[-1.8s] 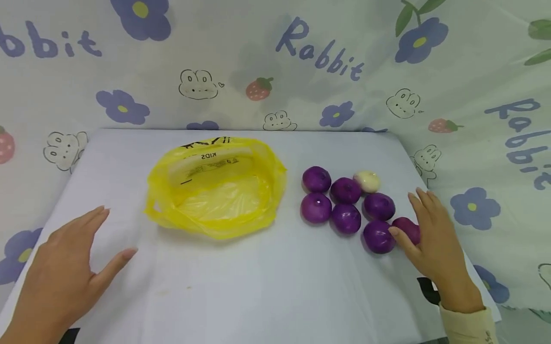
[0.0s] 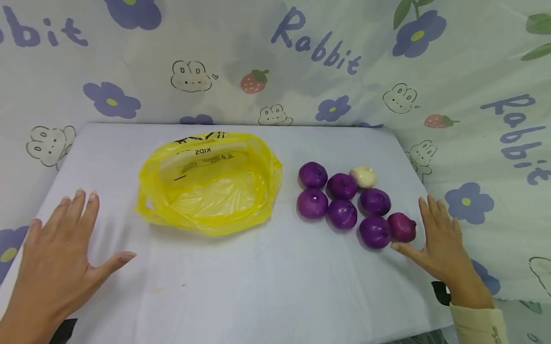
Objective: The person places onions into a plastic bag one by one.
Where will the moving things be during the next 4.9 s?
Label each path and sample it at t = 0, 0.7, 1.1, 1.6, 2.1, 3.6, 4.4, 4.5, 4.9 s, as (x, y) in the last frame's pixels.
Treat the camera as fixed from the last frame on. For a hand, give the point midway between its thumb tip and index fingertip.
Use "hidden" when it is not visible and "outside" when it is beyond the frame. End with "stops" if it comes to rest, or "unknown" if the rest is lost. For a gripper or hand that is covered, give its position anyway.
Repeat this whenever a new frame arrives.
reddish-purple onion: (401, 227) (401, 227) (401, 227) (401, 227) (401, 227) (408, 222) (387, 208) (383, 206) (369, 202)
left hand: (104, 225) (108, 219) (111, 217) (123, 199) (127, 198) (137, 202) (139, 203) stops
right hand: (400, 223) (395, 227) (384, 226) (387, 229) (395, 228) (398, 224) (379, 210) (375, 209) (360, 205)

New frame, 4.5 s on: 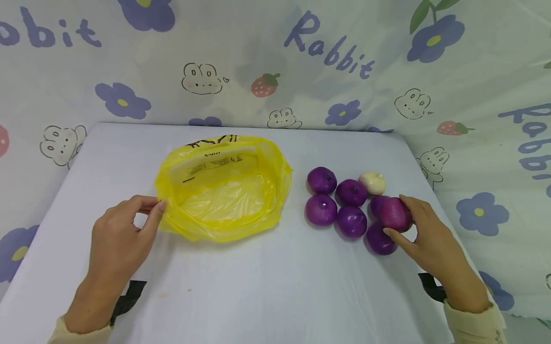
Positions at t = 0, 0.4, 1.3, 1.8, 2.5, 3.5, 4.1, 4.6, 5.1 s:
reddish-purple onion: (395, 215) (381, 210) (323, 200) (284, 199) (239, 199) (197, 188) (188, 182) (185, 179) (182, 178)
right hand: (387, 217) (371, 213) (312, 204) (272, 205) (226, 202) (183, 191) (176, 183) (174, 178) (173, 180)

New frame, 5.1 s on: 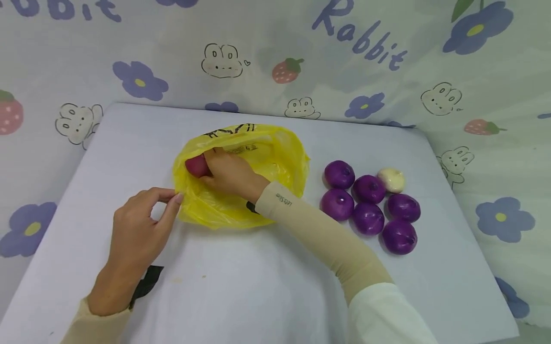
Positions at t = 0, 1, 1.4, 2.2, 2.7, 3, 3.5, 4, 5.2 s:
right hand: (190, 167) (187, 163) (190, 164) (195, 161) (193, 160) (195, 161) (199, 167) (204, 175) (222, 207)

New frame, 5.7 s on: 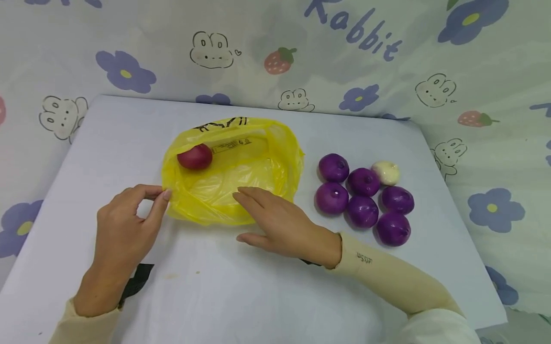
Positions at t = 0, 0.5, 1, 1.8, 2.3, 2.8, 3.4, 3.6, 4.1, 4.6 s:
right hand: (227, 217) (246, 225) (273, 232) (312, 234) (343, 228) (371, 227) (381, 231) (383, 231) stops

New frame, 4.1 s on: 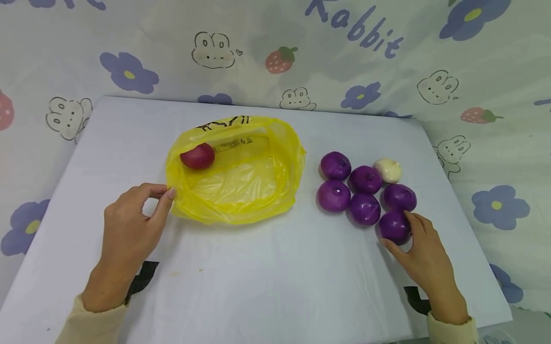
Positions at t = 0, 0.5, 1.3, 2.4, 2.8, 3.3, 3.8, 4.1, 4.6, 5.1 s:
dark purple onion: (395, 226) (395, 227) (396, 228) (394, 225) (384, 218) (366, 211) (344, 209) (330, 204) (301, 200) (273, 188)
right hand: (388, 228) (389, 228) (389, 230) (384, 228) (375, 220) (356, 214) (335, 212) (323, 208) (293, 205) (269, 193)

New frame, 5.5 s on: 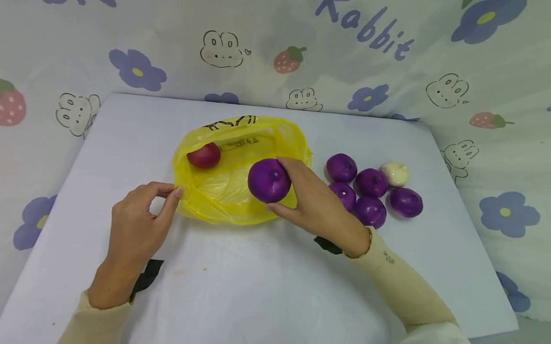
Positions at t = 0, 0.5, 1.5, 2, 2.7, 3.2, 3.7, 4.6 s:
dark purple onion: (269, 181) (259, 170) (234, 157) (234, 148) stops
right hand: (262, 185) (252, 172) (224, 158) (226, 145) (227, 144) (225, 149) (236, 152) (234, 154)

